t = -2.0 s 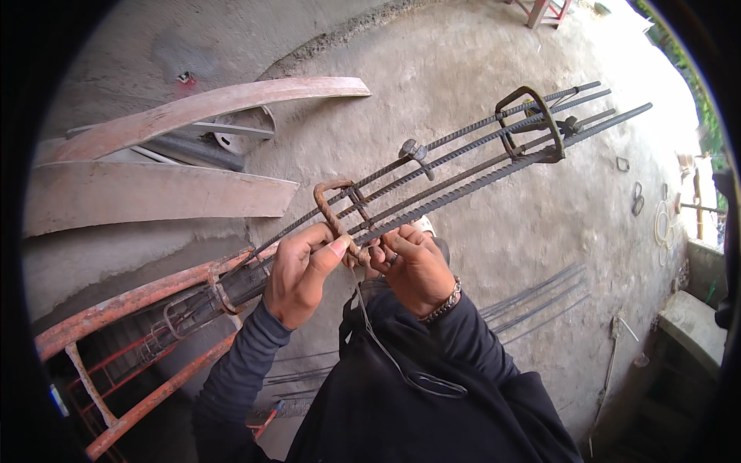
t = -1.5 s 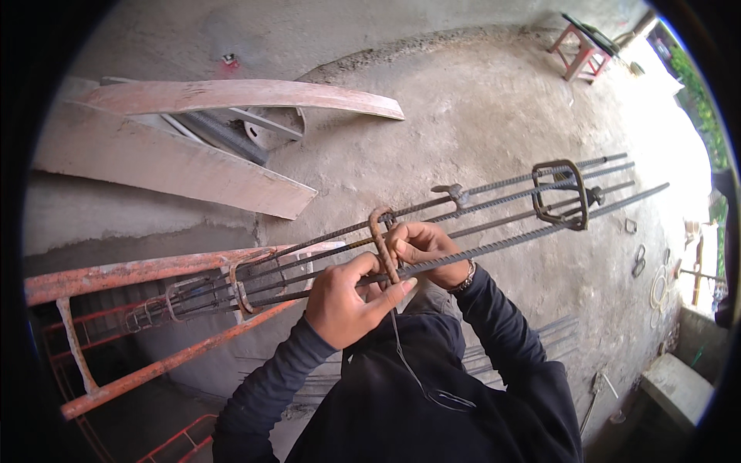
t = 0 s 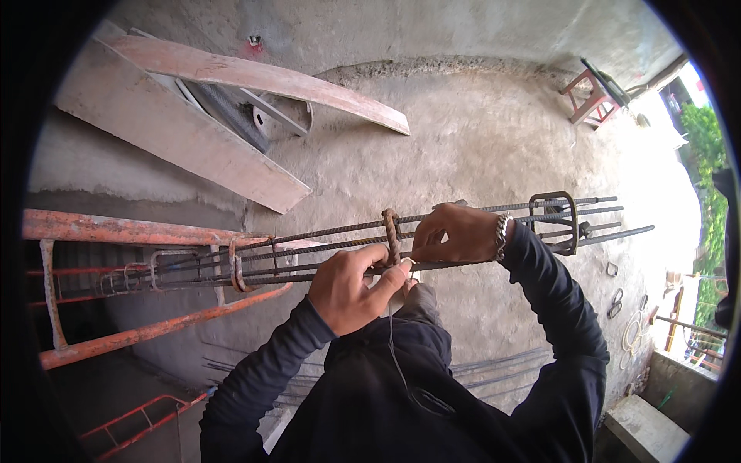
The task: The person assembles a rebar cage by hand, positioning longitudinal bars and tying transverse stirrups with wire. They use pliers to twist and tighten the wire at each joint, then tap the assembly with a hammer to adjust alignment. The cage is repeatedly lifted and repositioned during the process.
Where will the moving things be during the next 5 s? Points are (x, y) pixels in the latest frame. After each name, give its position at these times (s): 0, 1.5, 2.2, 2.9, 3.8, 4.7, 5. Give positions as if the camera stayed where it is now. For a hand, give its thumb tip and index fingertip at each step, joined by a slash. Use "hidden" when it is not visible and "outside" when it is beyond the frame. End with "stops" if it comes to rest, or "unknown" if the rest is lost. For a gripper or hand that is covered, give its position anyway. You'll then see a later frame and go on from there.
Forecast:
thin tie wire: (395, 359) hidden (423, 357) (391, 321) (396, 321) (392, 313) (409, 300)
long rebar cage: (388, 245) (403, 252) (405, 245) (401, 246) (401, 245) (398, 246) (391, 251)
left hand: (403, 274)/(388, 277) (384, 283)/(372, 272) (391, 285)/(370, 284) (392, 285)/(371, 281) (388, 290)/(373, 282) (409, 279)/(405, 275) (417, 281)/(409, 275)
right hand: (415, 255)/(419, 251) (405, 286)/(408, 274) (390, 270)/(391, 259) (404, 284)/(392, 272) (385, 282)/(383, 277) (397, 330)/(390, 322) (408, 323)/(400, 318)

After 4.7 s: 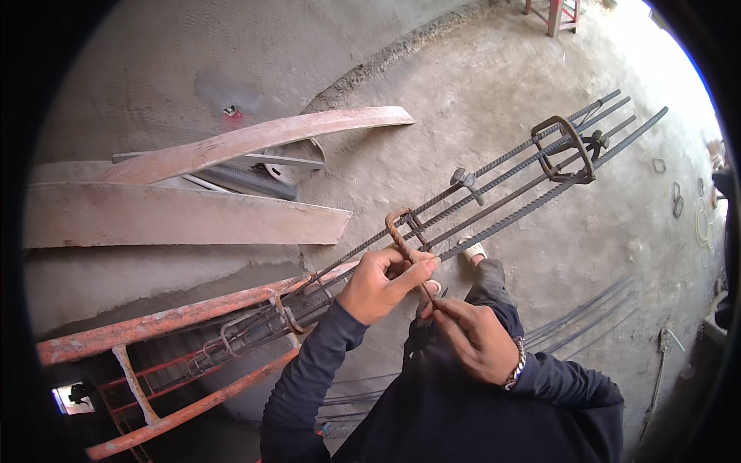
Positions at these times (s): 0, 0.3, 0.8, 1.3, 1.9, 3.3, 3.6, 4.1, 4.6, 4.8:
black steel pincer pliers: (588, 146) (588, 146) (588, 146) (588, 146) (588, 146) (624, 175) (650, 160) (624, 126) (575, 212) (568, 224)
thin tie wire: (431, 303) (437, 287) (465, 274) (442, 287) (486, 304) stops
long rebar cage: (411, 240) (410, 245) (411, 244) (413, 238) (413, 233) (423, 232) (426, 233) (422, 233) stops
left hand: (430, 266)/(432, 263) (442, 265)/(438, 261) (442, 278)/(438, 264) (439, 268)/(428, 253) (429, 261)/(423, 251) (384, 229)/(386, 238) (390, 233)/(383, 256) (386, 242)/(384, 257) (390, 240)/(390, 264) (399, 241)/(389, 263)
right hand: (437, 319)/(430, 313) (440, 310)/(433, 307) (474, 285)/(475, 283) (438, 297)/(437, 319) (584, 190)/(599, 179) (627, 178)/(622, 166) (642, 157)/(642, 159) (617, 134)/(620, 140) (564, 209)/(562, 215) (557, 225)/(556, 228)

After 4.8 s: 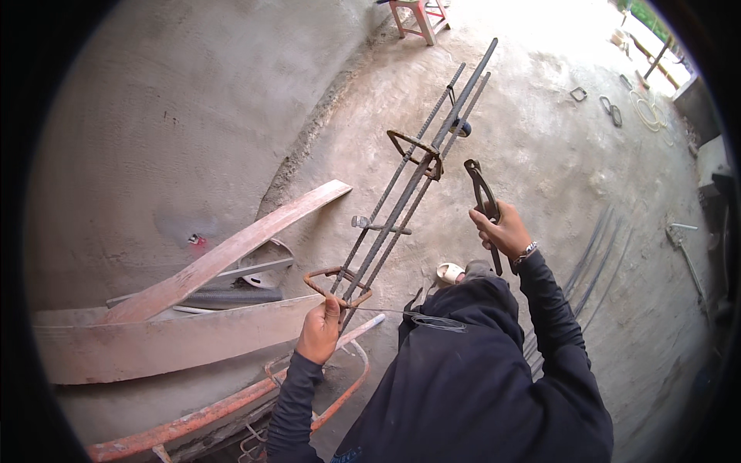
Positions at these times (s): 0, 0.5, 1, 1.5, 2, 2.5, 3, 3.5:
black steel pincer pliers: (486, 206) (511, 171) (512, 156) (516, 212) (449, 290) (439, 290) (440, 300) (440, 299)
thin tie wire: (412, 315) (412, 315) (412, 315) (412, 315) (404, 303) (378, 312) (373, 321) (372, 326)
long rebar cage: (350, 285) (341, 284) (339, 283) (341, 284) (336, 288) stops
left hand: (333, 296)/(342, 317) (343, 290)/(350, 315) (345, 286)/(357, 313) (350, 287)/(362, 308) stops
right hand: (472, 214)/(478, 216) (501, 183)/(499, 168) (498, 181)/(499, 176) (511, 216)/(504, 218) (474, 305)/(449, 300) (456, 315)/(439, 308) (451, 323)/(441, 309) (452, 324)/(442, 311)

